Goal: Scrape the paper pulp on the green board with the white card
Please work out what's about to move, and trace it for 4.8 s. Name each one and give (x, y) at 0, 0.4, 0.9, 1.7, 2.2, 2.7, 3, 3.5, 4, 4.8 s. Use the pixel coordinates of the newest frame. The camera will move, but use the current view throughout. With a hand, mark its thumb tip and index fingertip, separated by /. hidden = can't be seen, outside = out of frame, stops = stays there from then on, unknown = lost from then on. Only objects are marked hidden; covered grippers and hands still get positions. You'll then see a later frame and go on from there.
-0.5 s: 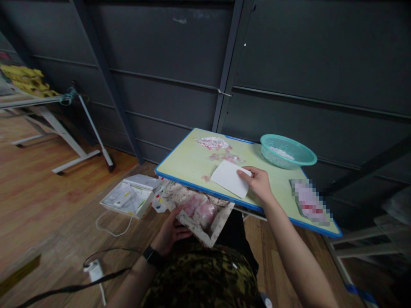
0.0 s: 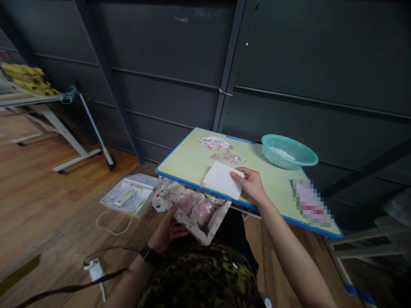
white scraper card: (223, 180) (224, 182) (221, 176) (242, 158) (258, 160) (249, 161) (254, 164) (253, 166) stops
right hand: (232, 173)/(231, 174) (233, 173)/(233, 173) (228, 171)/(228, 171) (252, 155)/(252, 155) (266, 159)/(266, 158) (260, 157)/(259, 156) (265, 157)/(264, 158) (262, 159)/(261, 159) (262, 159)/(260, 159) (261, 165)/(259, 164)

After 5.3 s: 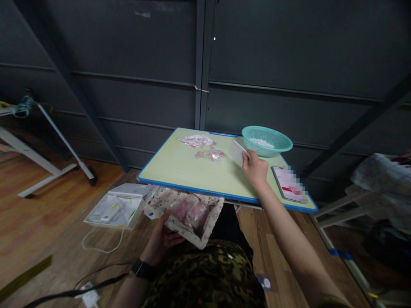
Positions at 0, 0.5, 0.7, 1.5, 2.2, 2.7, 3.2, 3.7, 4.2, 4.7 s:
white scraper card: (237, 154) (231, 155) (230, 157) (230, 164) (208, 176) (215, 163) (238, 150) (232, 152) (231, 157) (221, 160)
right hand: (245, 155)/(245, 153) (237, 157)/(237, 155) (236, 158)/(235, 157) (236, 159)/(236, 159) (215, 170)/(215, 171) (224, 156)/(223, 157) (245, 145)/(247, 146) (239, 147)/(239, 148) (237, 151)/(237, 153) (227, 155)/(227, 156)

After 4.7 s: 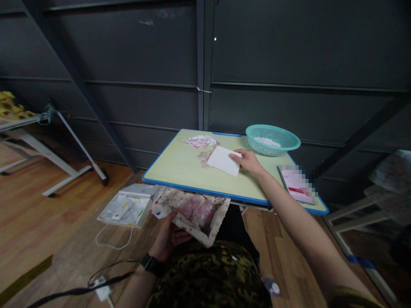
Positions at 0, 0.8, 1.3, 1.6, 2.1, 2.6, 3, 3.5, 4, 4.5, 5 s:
white scraper card: (224, 160) (224, 165) (223, 162) (225, 165) (226, 165) (221, 164) (226, 165) (225, 165) (220, 168) (219, 173) (211, 181)
right hand: (231, 155)/(231, 156) (229, 157)/(229, 158) (229, 157)/(229, 157) (229, 158)/(230, 159) (230, 158)/(230, 158) (227, 158)/(227, 159) (231, 157)/(232, 157) (230, 159)/(231, 159) (226, 161)/(227, 161) (225, 168)/(230, 169) (216, 174)/(222, 175)

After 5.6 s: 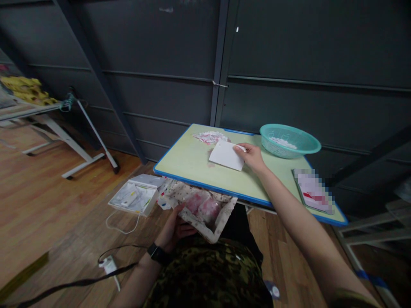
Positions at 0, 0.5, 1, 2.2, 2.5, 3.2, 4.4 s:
white scraper card: (227, 155) (227, 161) (227, 161) (240, 149) (252, 149) (240, 148) (229, 154)
right hand: (234, 148)/(233, 150) (233, 152)/(233, 153) (230, 155)/(233, 157) (252, 141)/(250, 144) (265, 142)/(264, 144) (249, 141)/(249, 144) (237, 148)/(234, 148)

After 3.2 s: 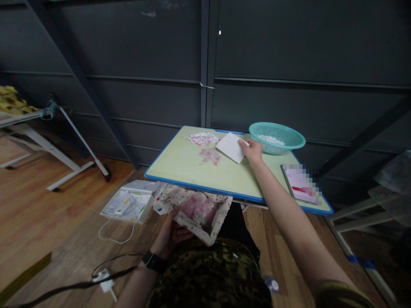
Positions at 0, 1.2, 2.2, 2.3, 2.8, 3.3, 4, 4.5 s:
white scraper card: (232, 147) (221, 153) (212, 171) (213, 171) (226, 157) (230, 157) (225, 161) (219, 161)
right hand: (239, 140)/(240, 143) (228, 147)/(226, 147) (215, 163)/(215, 163) (215, 163)/(215, 164) (232, 145)/(230, 148) (236, 144)/(234, 148) (228, 149)/(229, 153) (223, 152)/(225, 154)

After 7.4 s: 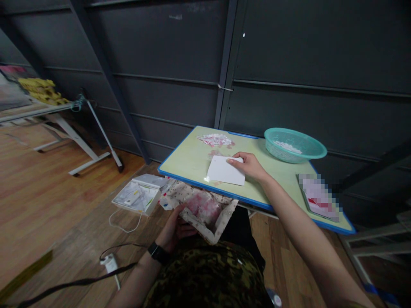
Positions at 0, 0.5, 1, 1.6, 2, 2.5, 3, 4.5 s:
white scraper card: (226, 169) (245, 184) (229, 184) (228, 178) (223, 181) (257, 170) (244, 176) (246, 177)
right hand: (229, 160)/(231, 162) (254, 176)/(255, 179) (236, 176)/(238, 178) (235, 170)/(237, 173) (230, 173)/(232, 174) (267, 164)/(269, 166) (252, 167)/(253, 170) (253, 167)/(254, 169)

